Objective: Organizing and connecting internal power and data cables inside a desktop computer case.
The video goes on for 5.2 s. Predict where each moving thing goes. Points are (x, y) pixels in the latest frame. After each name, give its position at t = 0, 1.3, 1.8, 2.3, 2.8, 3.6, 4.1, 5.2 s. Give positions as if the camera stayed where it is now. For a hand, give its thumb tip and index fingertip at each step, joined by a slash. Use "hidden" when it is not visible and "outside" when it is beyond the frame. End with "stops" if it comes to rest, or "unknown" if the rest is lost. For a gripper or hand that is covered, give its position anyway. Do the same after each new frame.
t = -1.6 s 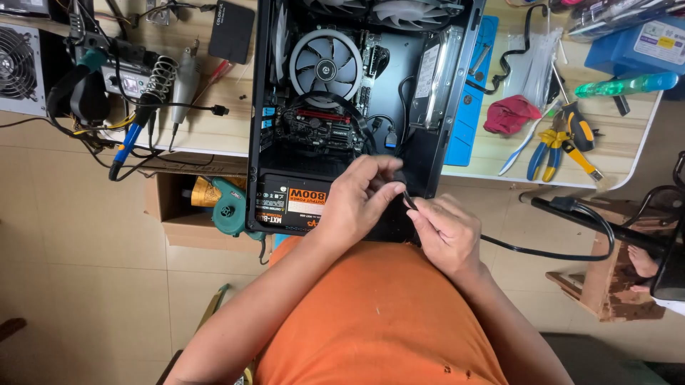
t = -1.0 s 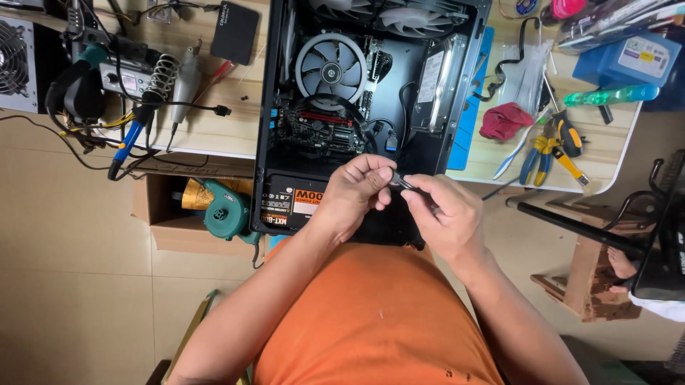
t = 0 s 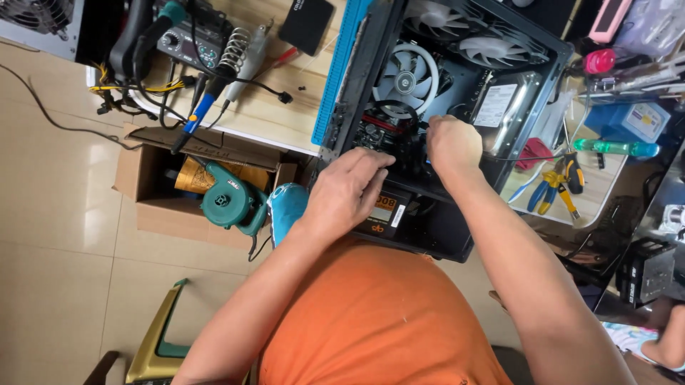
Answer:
black SATA data cable: (514, 159) (513, 164) (473, 137) (495, 126) (500, 158) (502, 202) (503, 203) (503, 191)
black power cable with drive connectors: hidden hidden hidden hidden hidden hidden (405, 171) (417, 158)
left hand: (386, 171)/(394, 160) (382, 171)/(390, 162) (381, 172)/(390, 166) (429, 156)/(427, 152) (432, 150)/(432, 148) (427, 141)/(423, 141) (424, 160)/(415, 158) (423, 134)/(430, 127)
right hand: (432, 134)/(436, 132) (432, 122)/(442, 122) (471, 139)/(483, 126) (526, 123)/(532, 112) (518, 172)/(525, 169) (491, 222)/(500, 207) (503, 216)/(505, 205) (507, 214)/(512, 208)

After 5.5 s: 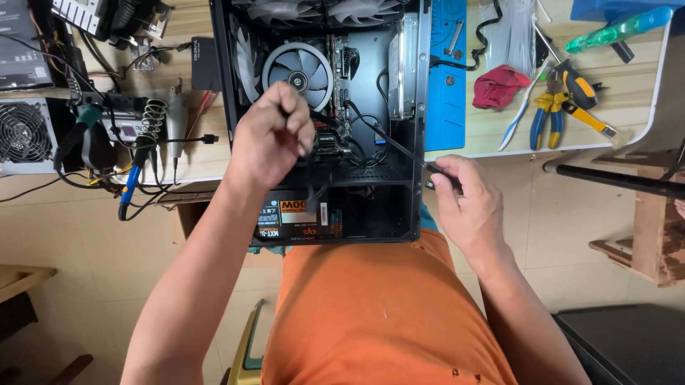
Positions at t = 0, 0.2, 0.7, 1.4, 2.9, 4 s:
black SATA data cable: (407, 153) (407, 154) (358, 173) (405, 150) (337, 24) (337, 24)
black power cable with drive connectors: (308, 171) (288, 227) (452, 243) (462, 234) (439, 164) (439, 164)
black cable with blue connector: (380, 137) (380, 137) (380, 137) (380, 137) (380, 137) (346, 116)
left hand: (288, 123)/(290, 104) (290, 211)/(278, 190) (418, 285)/(456, 289) (352, 162)/(358, 161) (373, 114)/(374, 111) (338, 132)/(336, 125)
right hand: (437, 174)/(440, 161) (438, 175)/(441, 147) (405, 237)/(385, 231) (453, 228)/(431, 209) (465, 217)/(454, 209) (402, 183)/(388, 183)

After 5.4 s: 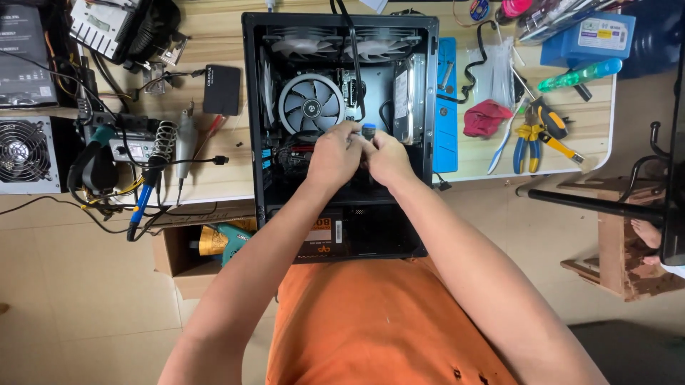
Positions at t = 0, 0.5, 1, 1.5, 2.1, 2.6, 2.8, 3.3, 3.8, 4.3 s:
black cable with blue connector: (368, 129) (363, 140) (364, 142) (368, 148) (365, 149) (364, 137) (366, 137) (363, 137) stops
left hand: (355, 138)/(359, 128) (350, 133)/(354, 130) (358, 138)/(359, 129) (357, 139)/(356, 139) (347, 163)/(346, 164) (282, 196)/(288, 182) stops
right hand: (356, 139)/(357, 151) (358, 152)/(367, 149) (370, 144)/(368, 147) (377, 151)/(363, 150) (370, 147)/(373, 150) (364, 143)/(374, 145) stops

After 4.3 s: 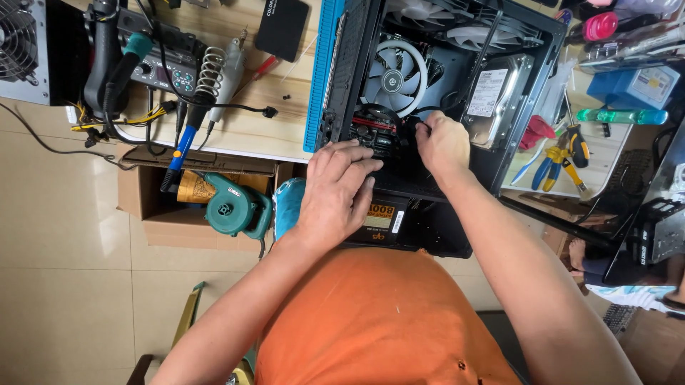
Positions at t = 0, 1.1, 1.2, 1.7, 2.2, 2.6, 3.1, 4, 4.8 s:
black cable with blue connector: (422, 124) (421, 124) (422, 125) (420, 126) (422, 122) (436, 128) hidden hidden hidden
flat black ribbon power cable: (383, 109) (383, 109) (383, 109) (383, 109) (383, 109) (383, 109) (383, 109) (383, 109) (410, 143)
left hand: (372, 178)/(382, 164) (371, 177)/(381, 165) (372, 176)/(380, 165) (371, 176)/(380, 167) (373, 175)/(382, 166) (404, 197)/(420, 189) (428, 170)/(426, 166) (413, 169)/(417, 160) (436, 146)/(416, 144)
right hand: (419, 127)/(427, 129) (419, 126)/(420, 124) (419, 127)/(420, 124) (417, 126)/(419, 123) (415, 123)/(421, 120) (550, 184)/(546, 175) (470, 218)/(494, 193) (469, 227)/(488, 202) (468, 228)/(486, 205)

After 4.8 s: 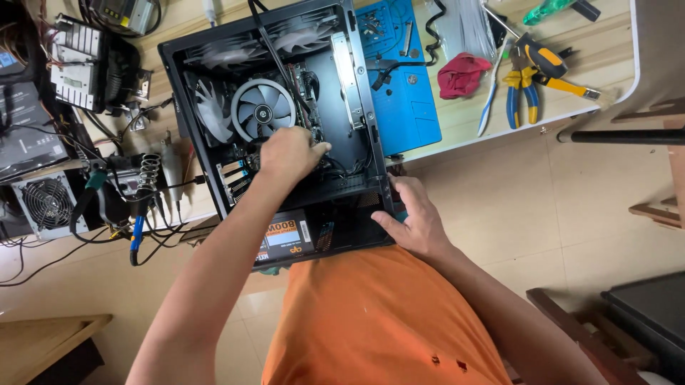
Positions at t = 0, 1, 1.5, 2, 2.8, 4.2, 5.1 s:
flat black ribbon power cable: (319, 153) (306, 162) (321, 160) (325, 158) (324, 161) (255, 153) (255, 153)
left hand: (323, 149)/(313, 154) (297, 166)/(308, 155) (326, 160)/(311, 168) (328, 155)/(325, 155) (318, 149)/(318, 156) (261, 222)/(263, 215) (260, 226)/(261, 219)
right hand: (373, 215)/(389, 184) (375, 215)/(394, 184) (376, 215)/(394, 185) (377, 216)/(395, 185) (375, 219)/(393, 188) (336, 172)/(344, 160) (323, 191)/(325, 193)

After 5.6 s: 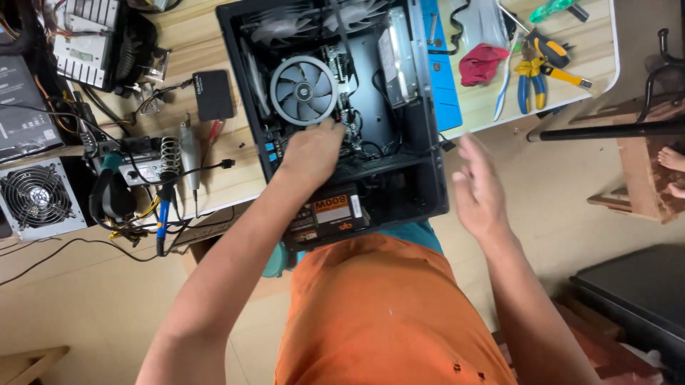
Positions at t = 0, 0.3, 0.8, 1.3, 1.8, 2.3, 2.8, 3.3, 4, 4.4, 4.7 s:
black power cable with drive connectors: (446, 143) (450, 164) (454, 172) (447, 165) hidden hidden hidden hidden (450, 155) stops
flat black ribbon power cable: (340, 139) (333, 129) (354, 131) (326, 113) (341, 155) (338, 163) (343, 142) (357, 134) (370, 135) (383, 132) (388, 129)
left hand: (330, 146)/(338, 137) (317, 140)/(322, 139) (346, 132)/(341, 128) (294, 123)/(299, 101) (315, 161)/(336, 147) (301, 161)/(296, 156) (315, 144)/(315, 140) (346, 126)/(343, 133) (359, 121)/(359, 121) (375, 125)/(377, 125) (371, 122)/(371, 129)
right hand: (460, 174)/(464, 137) (442, 165)/(439, 158) (460, 184)/(453, 171) (455, 178)/(449, 162) (373, 170)/(364, 125) (388, 161)/(372, 156) (363, 150)/(358, 148) (406, 175)/(398, 173) (392, 189)/(396, 187) (385, 205)/(392, 195) (387, 195)/(391, 200)

